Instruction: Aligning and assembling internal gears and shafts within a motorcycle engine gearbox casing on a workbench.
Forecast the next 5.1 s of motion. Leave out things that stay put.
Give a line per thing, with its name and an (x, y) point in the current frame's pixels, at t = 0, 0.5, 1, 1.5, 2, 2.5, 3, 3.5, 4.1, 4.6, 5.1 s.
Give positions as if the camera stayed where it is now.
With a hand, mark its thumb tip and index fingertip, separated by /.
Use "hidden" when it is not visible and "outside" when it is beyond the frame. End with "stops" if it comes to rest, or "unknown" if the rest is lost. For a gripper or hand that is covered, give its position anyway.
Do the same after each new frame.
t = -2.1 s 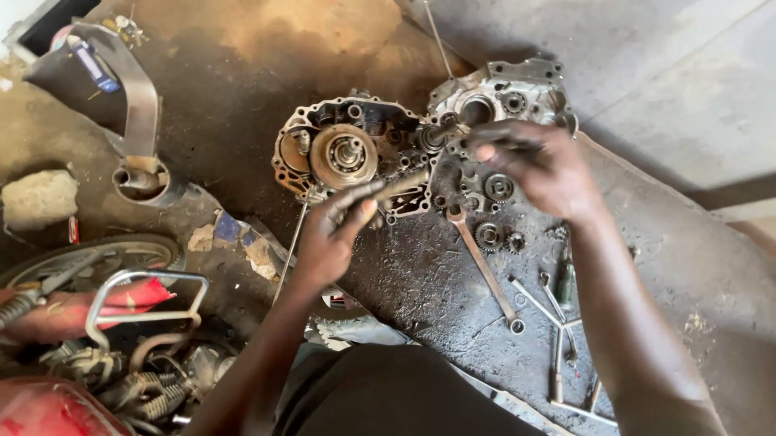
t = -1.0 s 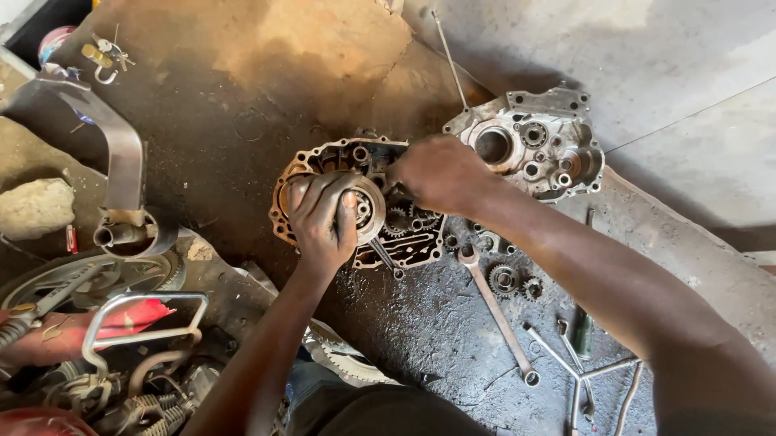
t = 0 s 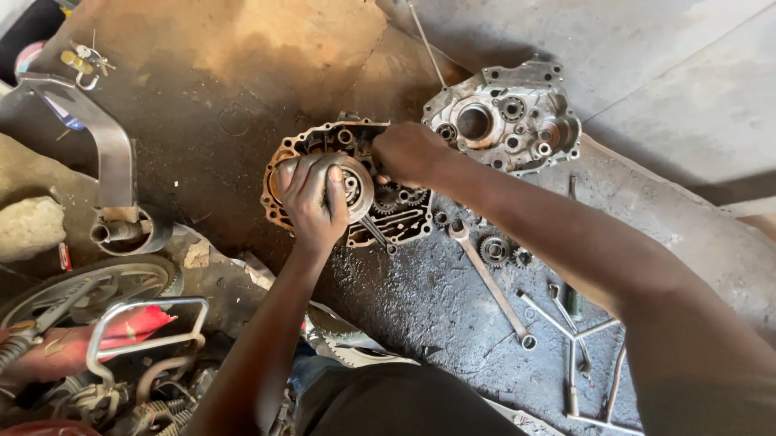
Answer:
shiny silver shift fork: (475, 216) (475, 216) (475, 216) (512, 205) (386, 163) (388, 168) (398, 123) (439, 108) (437, 99) (408, 123) (399, 133)
left hand: (336, 167)/(348, 158) (334, 173)/(350, 165) (327, 169)/(341, 168) (332, 169)/(339, 172) (336, 169)/(345, 171) (335, 170)/(347, 170) (356, 153)/(352, 154) (392, 158)/(390, 164) (403, 151)/(411, 144) (360, 124)/(360, 114) (356, 111)/(348, 103)
right hand: (386, 185)/(394, 178) (510, 240)/(511, 228) (486, 228)/(493, 214) (523, 206)/(523, 186) (389, 172)/(385, 144) (387, 170)/(395, 152) (397, 125)/(395, 108) (441, 104)/(449, 93) (438, 91)/(444, 79) (384, 101)/(382, 96) (373, 120)/(373, 111)

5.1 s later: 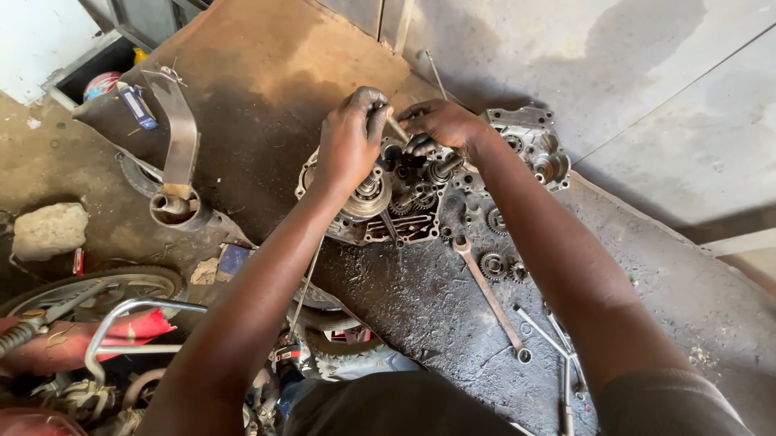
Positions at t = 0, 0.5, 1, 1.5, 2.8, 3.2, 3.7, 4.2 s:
steel shift fork shaft: (394, 126) (390, 123) (393, 119) (400, 118) (382, 129) stops
left hand: (390, 110)/(384, 104) (386, 111)/(377, 104) (382, 110)/(374, 102) (397, 106)/(392, 100) (383, 129)/(387, 132) stops
right hand: (399, 127)/(399, 124) (402, 121)/(404, 119) (403, 117)/(396, 125) (408, 139)/(401, 136) (389, 178)/(395, 177) (388, 197)/(396, 186) (387, 192)/(394, 188) (403, 132)/(400, 120)

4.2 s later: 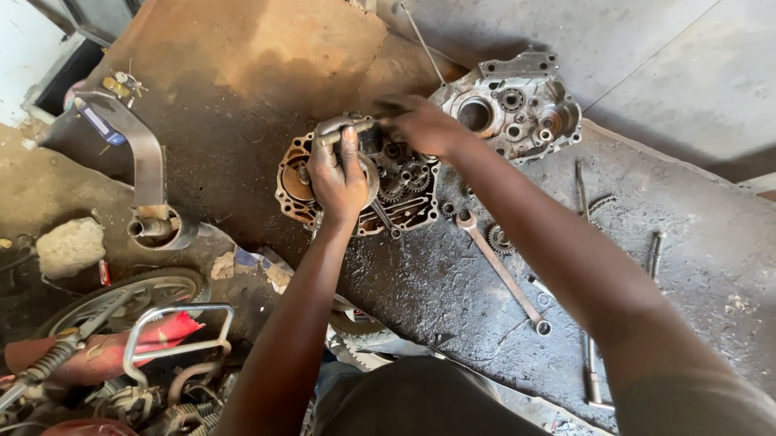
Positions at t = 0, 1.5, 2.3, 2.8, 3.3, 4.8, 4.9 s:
dark steel shift fork: hidden (479, 186) (393, 137) (401, 157) hidden hidden hidden
right hand: (379, 118)/(376, 102) (467, 192)/(472, 182) (385, 141)/(389, 125) (389, 159)/(392, 143) (393, 172)/(385, 154) (394, 178)/(403, 160) (395, 176)/(406, 155)

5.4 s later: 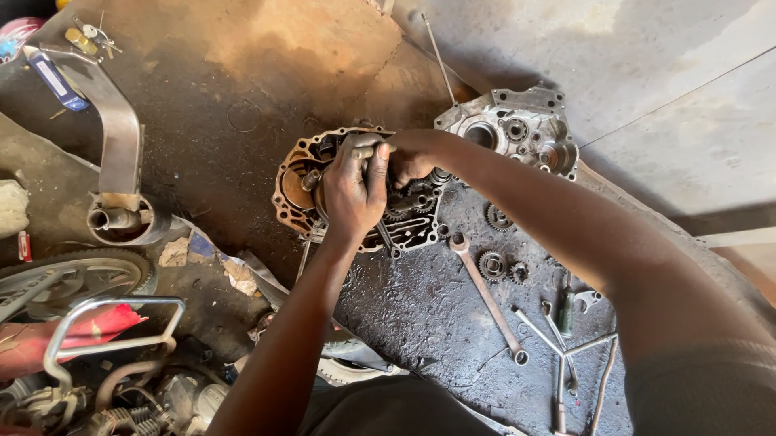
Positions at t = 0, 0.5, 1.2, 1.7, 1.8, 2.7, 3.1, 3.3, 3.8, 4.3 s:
steel shift fork shaft: (371, 151) (376, 151) (377, 150) (375, 149) (374, 150) (375, 149) (385, 149) (382, 149) (393, 150) hidden
left hand: (381, 145)/(386, 150) (386, 144)/(387, 155) (381, 143)/(387, 152) (379, 144)/(386, 151) (380, 145)/(385, 152) (384, 144)/(388, 151) (389, 143)/(395, 152) (390, 143)/(396, 152) (400, 149)/(398, 143) (442, 154)/(454, 129)
right hand: (397, 195)/(403, 176) (396, 193)/(401, 176) (394, 189)/(401, 173) (395, 185)/(402, 170) (395, 185)/(403, 170) (394, 189)/(405, 174) (390, 192)/(400, 174) (384, 182)/(391, 170) (430, 133)/(402, 126) (474, 162)/(482, 134)

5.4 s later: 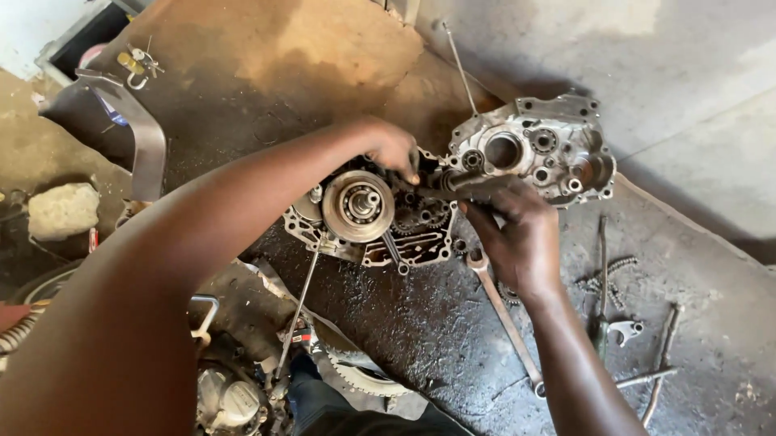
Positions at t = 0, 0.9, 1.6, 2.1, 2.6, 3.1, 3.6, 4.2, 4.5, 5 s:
steel shift fork shaft: (446, 194) (428, 199) (442, 192) (434, 198) (428, 193) (425, 192) (426, 194) (421, 195) stops
left hand: (419, 187)/(412, 176) (415, 196)/(411, 194) (405, 200)/(405, 191) (412, 200)/(412, 189) (413, 195)/(410, 184) (410, 196)/(404, 188) (396, 181)/(393, 175) (395, 193)/(396, 177) (395, 193)/(397, 181) (403, 201)/(409, 184)
right hand: (455, 201)/(458, 196) (439, 211)/(437, 209) (446, 199)/(445, 195) (441, 200)/(441, 198) (438, 197)/(439, 188) (439, 192)/(441, 183) (443, 197)/(437, 185) (430, 202)/(421, 197) (435, 193)/(426, 198) (430, 198)/(419, 191)

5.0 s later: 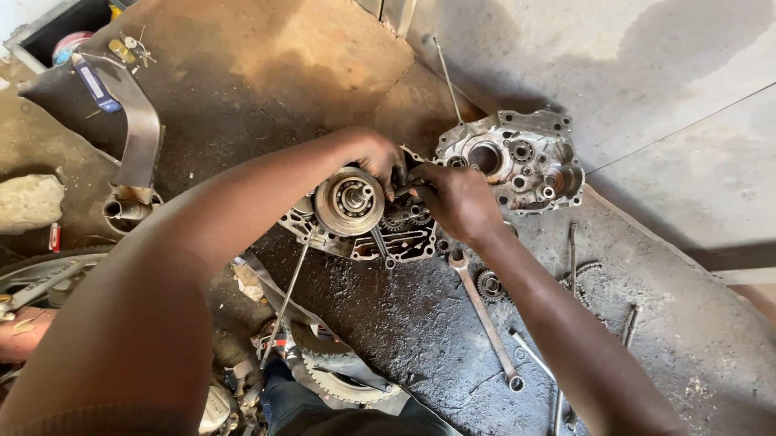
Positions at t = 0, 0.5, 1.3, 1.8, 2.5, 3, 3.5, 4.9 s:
steel shift fork shaft: (410, 185) (491, 168) (405, 187) (407, 189) hidden hidden hidden hidden
left hand: (391, 200)/(396, 185) (388, 201)/(400, 188) (395, 190)/(397, 177) (391, 197)/(387, 177) (390, 185)/(387, 172) (384, 182)/(379, 167) (390, 172)/(384, 168) (376, 176)/(376, 170)
right hand: (421, 193)/(411, 186) (483, 130)/(483, 106) (420, 188)/(418, 193) (416, 193)/(415, 192) (410, 192)/(410, 192) (406, 200)/(410, 199) (405, 193)/(402, 192) (409, 208)/(410, 205)

